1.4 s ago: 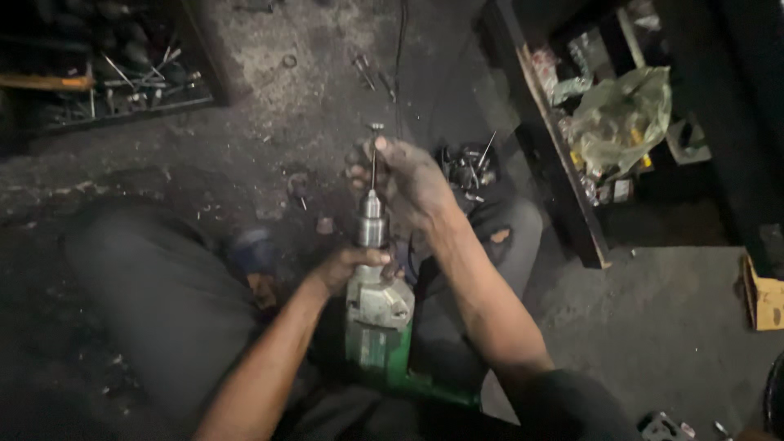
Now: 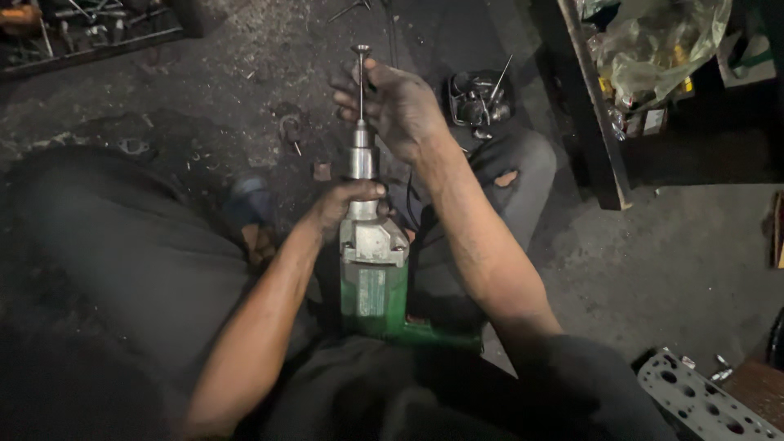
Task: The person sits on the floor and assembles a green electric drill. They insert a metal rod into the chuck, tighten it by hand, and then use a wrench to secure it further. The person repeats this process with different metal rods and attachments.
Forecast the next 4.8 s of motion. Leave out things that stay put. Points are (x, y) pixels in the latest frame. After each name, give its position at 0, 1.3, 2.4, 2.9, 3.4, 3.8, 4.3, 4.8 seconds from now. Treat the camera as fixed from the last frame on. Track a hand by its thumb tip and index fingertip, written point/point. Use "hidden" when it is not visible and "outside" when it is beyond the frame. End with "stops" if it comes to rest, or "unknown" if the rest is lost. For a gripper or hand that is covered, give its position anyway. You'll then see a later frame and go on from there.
metal engine valve with small head: (361, 83) (359, 87) (379, 90) (367, 89) (371, 92) (368, 90) (365, 94) (368, 99)
small reddish sandpaper scrap: (359, 76) (354, 64) (374, 10) (405, 35) (394, 60) (377, 74) (364, 90) (374, 92)
right hand: (375, 70)/(362, 75) (367, 56)/(353, 65) (366, 13)/(364, 29) (411, 25)/(407, 10) (390, 69)/(391, 58) (375, 80)/(370, 73) (396, 95)/(380, 96) (393, 80)/(373, 86)

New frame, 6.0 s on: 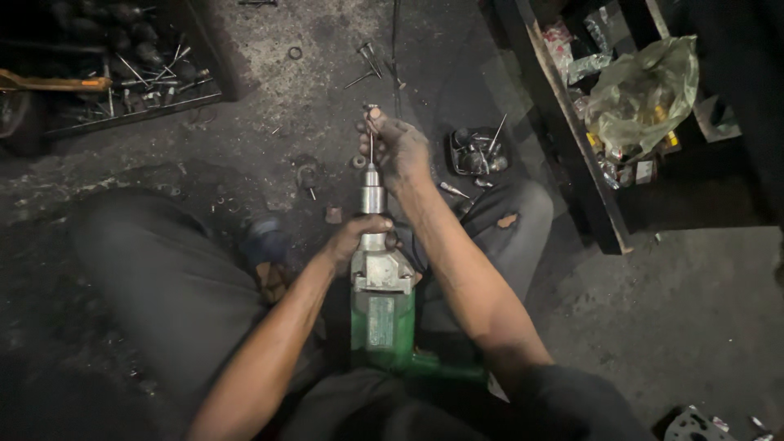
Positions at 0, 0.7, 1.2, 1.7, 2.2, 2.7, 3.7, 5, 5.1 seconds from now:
right hand: (378, 116)/(371, 119) (370, 110)/(368, 112) (386, 123)/(368, 124) (388, 125)/(371, 118) (391, 121)/(377, 113) (384, 115)/(373, 116) (387, 123)/(367, 122) (380, 106)/(371, 94) (376, 107)/(370, 95)

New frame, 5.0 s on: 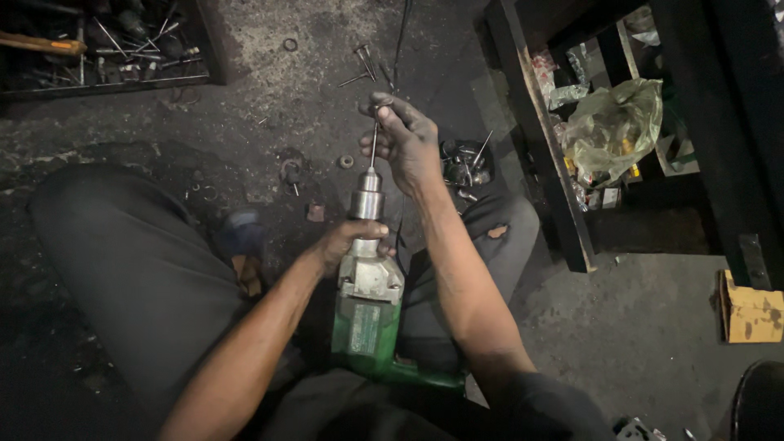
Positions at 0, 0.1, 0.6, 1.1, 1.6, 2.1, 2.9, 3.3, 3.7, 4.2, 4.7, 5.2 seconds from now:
green electric drill: (369, 299) (369, 297) (372, 300) (381, 316) (394, 356) (372, 348) (360, 274) (328, 328) (313, 347) (345, 330) (330, 276) (320, 275)
metal engine valve with small head: (375, 137) (373, 138) (378, 136) (397, 160) (483, 309) (384, 258) (81, 174) outside (258, 172) (314, 83) (309, 54) outside
small reddish sandpaper scrap: (379, 108) (377, 107) (393, 103) (408, 113) (443, 199) (402, 169) (344, 134) stops
left hand: (382, 229)/(385, 238) (381, 228)/(385, 236) (384, 230)/(392, 235) (402, 250)/(404, 250) (407, 353)/(417, 331) (381, 330)/(397, 304) (289, 216)/(278, 186) (236, 254)/(206, 229) (250, 229)/(280, 225) (307, 183)/(360, 215) (346, 259)/(347, 252) (341, 256)/(339, 244)
right hand: (385, 109)/(375, 96) (381, 109)/(374, 97) (402, 103)/(381, 99) (382, 113)/(397, 112) (416, 207)/(469, 193) (397, 229)/(410, 146) (439, 283)/(415, 254) (419, 307)/(402, 282) (386, 382)/(373, 361) (321, 120)/(316, 126) (300, 94)/(297, 94) (357, 109)/(355, 94)

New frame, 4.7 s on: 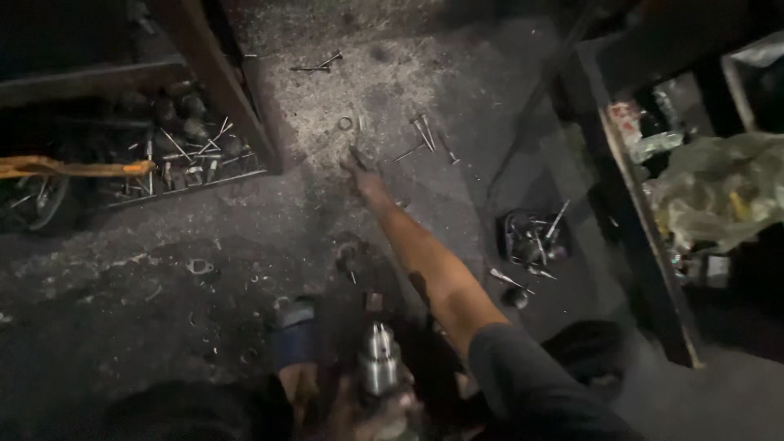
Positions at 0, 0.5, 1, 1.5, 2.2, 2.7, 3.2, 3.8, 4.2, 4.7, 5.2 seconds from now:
green electric drill: (386, 398) (374, 390) outside outside outside (406, 426) outside (390, 435) outside outside (381, 439)
metal engine valve with small head: (356, 137) (325, 74) stops
metal engine valve with wide head: (410, 151) (398, 153) (413, 211) (447, 426) outside (299, 302) (286, 309) (312, 319) (360, 338) (341, 276) (350, 265)
left hand: (403, 380)/(403, 362) (397, 369)/(393, 345) (366, 343)/(408, 337) outside/(461, 390) outside/(457, 415) (350, 314)/(375, 318) (375, 349)/(375, 336) (360, 344)/(371, 342) (364, 429)/(381, 406) (363, 396)/(372, 368) (376, 392)/(380, 366)
right hand: (347, 162)/(344, 158) (405, 163)/(403, 147) (433, 171)/(424, 163) (480, 363)/(460, 373) (452, 399)/(433, 398) outside outside outside (474, 381)/(459, 345) (385, 264)/(387, 260) (404, 244)/(401, 226)

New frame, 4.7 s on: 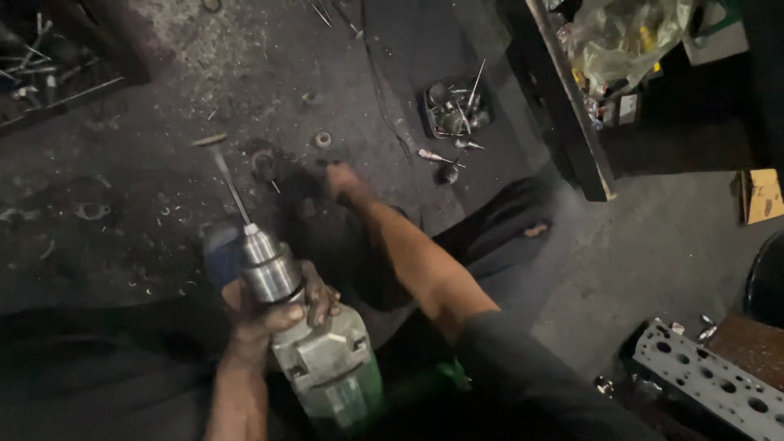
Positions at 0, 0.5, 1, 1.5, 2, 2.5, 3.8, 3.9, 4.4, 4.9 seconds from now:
green electric drill: (326, 367) (326, 345) (343, 375) (372, 412) (378, 421) (383, 420) (389, 417) (388, 417) (386, 420) (382, 426)
metal engine valve with wide head: (228, 180) (245, 181) (274, 172) (326, 194) (360, 217) (378, 217) (401, 219) (406, 216) (410, 215) (411, 222)
dark abrasive scrap: hidden (343, 137) (312, 130) (310, 214) (340, 224) (361, 225) (381, 223) (386, 216) stops
left hand: (300, 310)/(309, 282) (313, 303)/(318, 278) (322, 300)/(336, 284) (361, 335)/(374, 316) (370, 352)/(386, 326) (376, 353)/(394, 323) (384, 354)/(405, 325) (385, 352)/(405, 325) (384, 357)/(406, 331) (384, 363)/(405, 338)
right hand: (325, 179)/(327, 174) (342, 154)/(336, 134) (312, 121)/(307, 118) (302, 252)/(286, 213) (310, 264)/(312, 238) (331, 263)/(334, 236) (354, 255)/(355, 233) (352, 256)/(356, 234) (361, 248)/(361, 226) (362, 251)/(364, 223)

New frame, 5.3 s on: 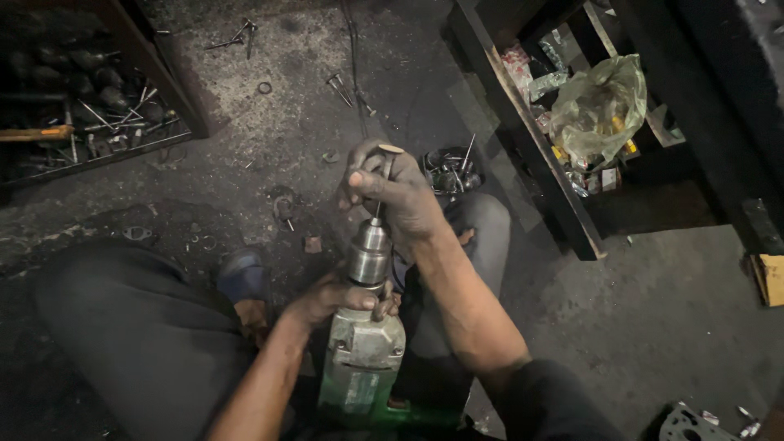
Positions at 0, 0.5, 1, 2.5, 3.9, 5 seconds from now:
green electric drill: (363, 361) (360, 358) (355, 358) (309, 293) (314, 291) (308, 309)
metal engine valve with wide head: (385, 179) (384, 177) (379, 181) (262, 190) (254, 185) (258, 183)
dark abrasive scrap: (374, 163) (374, 152) (372, 155) (410, 223) hidden hidden
left hand: (368, 303)/(388, 291) (372, 291)/(389, 285) (370, 288)/(386, 284) (305, 275)/(314, 269) (301, 270)/(312, 265) (295, 272)/(308, 266)
right hand: (352, 185)/(356, 177) (365, 155)/(365, 165) (367, 148)/(373, 162) (401, 217)/(408, 218) (355, 248)/(360, 220) (277, 211)/(279, 210)

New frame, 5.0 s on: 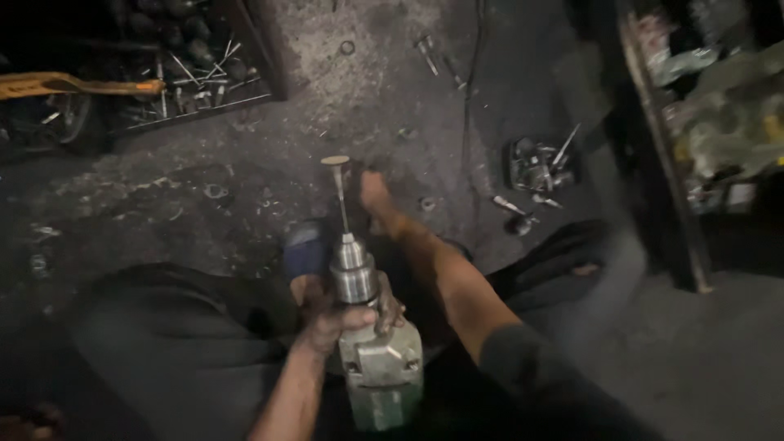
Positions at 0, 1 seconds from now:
green electric drill: (381, 365) (416, 412)
metal engine valve with wide head: (341, 194) (427, 198)
left hand: (372, 318)/(386, 303) (423, 337)/(437, 328)
right hand: (347, 181)/(350, 179) (470, 182)/(419, 163)

